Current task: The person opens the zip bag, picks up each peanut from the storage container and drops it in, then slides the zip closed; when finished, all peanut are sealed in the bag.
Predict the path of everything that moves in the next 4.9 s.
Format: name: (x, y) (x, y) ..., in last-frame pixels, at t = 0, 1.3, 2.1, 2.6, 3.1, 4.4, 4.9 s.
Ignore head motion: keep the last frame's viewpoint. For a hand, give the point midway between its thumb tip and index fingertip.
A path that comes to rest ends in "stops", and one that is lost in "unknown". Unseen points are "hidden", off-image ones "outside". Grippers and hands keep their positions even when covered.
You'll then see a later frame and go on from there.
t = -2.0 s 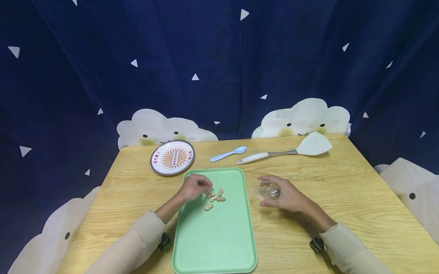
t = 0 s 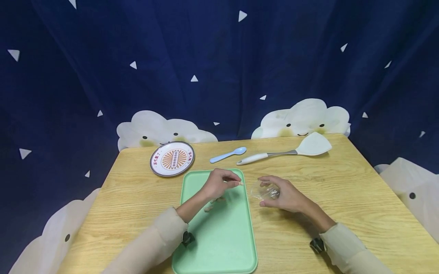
peanut in shell: hidden hidden (220, 193) (220, 193) (228, 185) hidden hidden
left hand: (242, 182) (237, 179) (224, 189) (224, 189) (230, 180) (255, 185) (234, 183)

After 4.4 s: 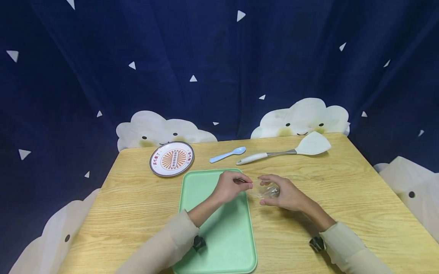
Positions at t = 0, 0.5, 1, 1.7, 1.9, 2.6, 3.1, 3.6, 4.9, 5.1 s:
peanut in shell: (213, 198) (213, 198) (213, 198) (214, 197) (214, 193) (231, 181) (252, 185) hidden hidden hidden
left hand: (254, 184) (234, 183) (216, 191) (215, 198) (214, 193) (233, 181) (253, 185) (251, 185) (222, 199) (222, 198)

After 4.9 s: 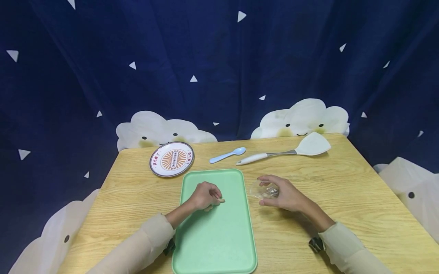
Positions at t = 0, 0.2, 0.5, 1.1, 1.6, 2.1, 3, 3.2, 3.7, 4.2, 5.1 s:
peanut in shell: (221, 200) (221, 199) (223, 193) (237, 182) (256, 184) hidden hidden hidden hidden hidden hidden
peanut in shell: (209, 209) (209, 209) (209, 209) (209, 209) (209, 209) (209, 209) (209, 209) (209, 209) (211, 206) (221, 193) (260, 185)
left hand: (222, 200) (222, 199) (225, 193) (239, 183) (256, 184) (256, 185) (217, 197) (213, 204) (212, 207) (222, 194) (260, 185)

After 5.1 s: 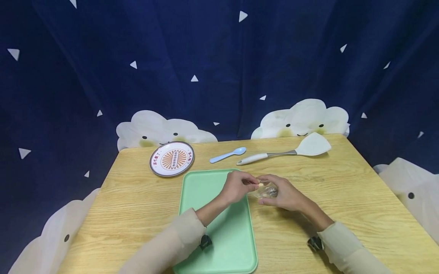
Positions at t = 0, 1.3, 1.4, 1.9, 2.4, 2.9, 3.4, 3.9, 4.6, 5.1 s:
left hand: (261, 185) (260, 192) (260, 192) (258, 186) (257, 176) (257, 175) (259, 176) (264, 178) (266, 179) (255, 178)
right hand: (259, 190) (263, 183) (265, 180) (273, 182) (279, 172) (280, 174) (277, 174) (272, 177) (269, 179) (275, 177)

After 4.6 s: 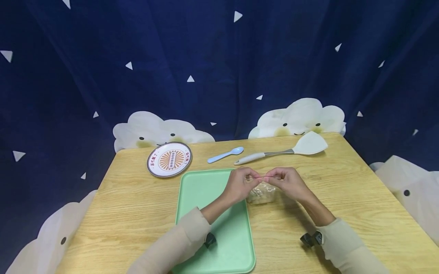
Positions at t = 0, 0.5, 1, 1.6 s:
clear zip bag: (261, 191) (260, 190) (263, 190) (273, 202)
left hand: (263, 179) (252, 178) (251, 178) (257, 187)
right hand: (266, 179) (272, 177) (280, 176) (291, 183)

